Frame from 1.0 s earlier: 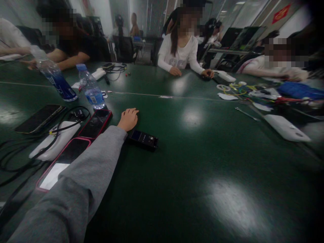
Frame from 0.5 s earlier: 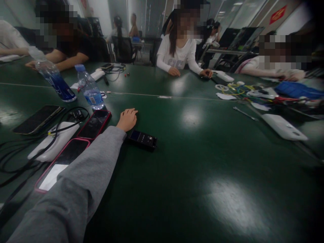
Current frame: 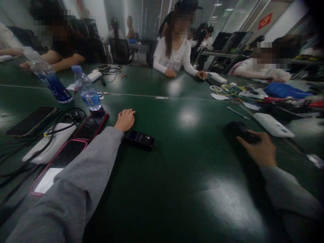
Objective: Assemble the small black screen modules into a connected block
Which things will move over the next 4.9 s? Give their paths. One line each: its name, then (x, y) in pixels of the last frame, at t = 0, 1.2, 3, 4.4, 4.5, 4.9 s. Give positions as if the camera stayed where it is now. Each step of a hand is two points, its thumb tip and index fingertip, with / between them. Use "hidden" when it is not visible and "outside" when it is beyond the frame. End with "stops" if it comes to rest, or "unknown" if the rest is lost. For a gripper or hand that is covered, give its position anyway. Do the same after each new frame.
black device casing: (139, 140) (139, 140) (136, 135) (158, 122) (157, 123) (155, 122)
black device casing: (242, 134) (147, 121) hidden (144, 122) stops
left hand: (133, 116)/(135, 112) (140, 114)/(141, 112) unknown
right hand: (236, 136)/(248, 132) (153, 130)/(151, 122) (137, 148)/(133, 134) (157, 129)/(159, 119) (155, 129)/(158, 120) (152, 132)/(155, 120)

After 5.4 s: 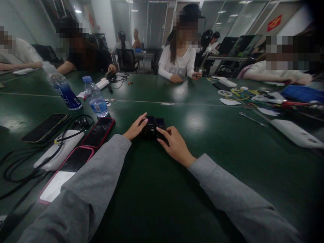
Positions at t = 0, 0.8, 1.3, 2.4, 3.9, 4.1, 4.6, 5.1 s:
black device casing: (161, 128) (165, 126) (164, 126) (178, 123) (183, 117) (169, 121) (163, 125) (162, 124)
black device casing: (150, 127) (150, 126) (150, 126) (150, 125) (143, 124) stops
left hand: (148, 120)/(147, 113) (152, 126)/(150, 114) (152, 126)/(149, 114) (154, 138)/(152, 115) (147, 136)/(144, 114) (151, 135)/(146, 114) stops
right hand: (160, 139)/(159, 128) (168, 119)/(170, 115) (158, 128)/(163, 113) (177, 130)/(182, 118) (178, 126)/(188, 112) (167, 130)/(173, 115) (162, 132)/(167, 119) (166, 130)/(164, 122)

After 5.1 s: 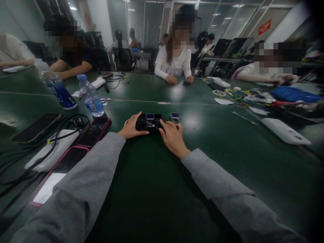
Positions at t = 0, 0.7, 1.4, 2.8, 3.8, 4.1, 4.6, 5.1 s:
green circuit board with small screen: (175, 119) (175, 120) (168, 122) (167, 122) (174, 122) (173, 122) (176, 122) (174, 124)
left hand: (147, 133)/(141, 112) (144, 127)/(139, 109) (145, 133)/(141, 111) (136, 123)/(137, 117) stops
right hand: (162, 128)/(161, 120) (178, 119)/(179, 112) (171, 124)/(168, 117) (166, 132)/(166, 122) (173, 125)/(178, 120) (181, 123)/(178, 120) (173, 124)/(180, 116) (174, 128)/(174, 117)

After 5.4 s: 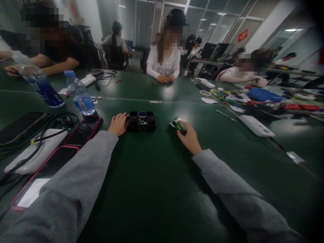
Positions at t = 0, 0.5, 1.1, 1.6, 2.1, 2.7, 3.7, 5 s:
green circuit board with small screen: (179, 126) (167, 122) (168, 118) (168, 118) (168, 119) (168, 121) (168, 119) (166, 118)
right hand: (178, 130)/(178, 120) (166, 127)/(168, 117) (152, 131)/(150, 120) (154, 131)/(152, 124) (166, 122)/(171, 115) (167, 121)/(172, 119) (173, 117)/(171, 121) (155, 134)/(156, 123)

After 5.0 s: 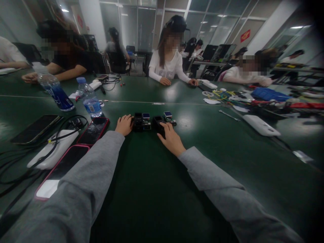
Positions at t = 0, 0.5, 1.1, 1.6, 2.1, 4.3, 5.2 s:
green circuit board with small screen: (170, 119) (169, 119) (219, 141) hidden hidden hidden hidden
right hand: (159, 134)/(160, 124) (170, 125)/(168, 118) (222, 148)/(221, 139) unknown

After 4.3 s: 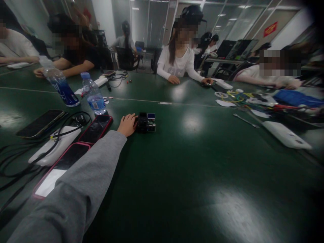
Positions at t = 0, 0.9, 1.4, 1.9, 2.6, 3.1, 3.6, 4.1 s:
green circuit board with small screen: (151, 122) (151, 122) (151, 122) (155, 126) (179, 153) hidden hidden hidden

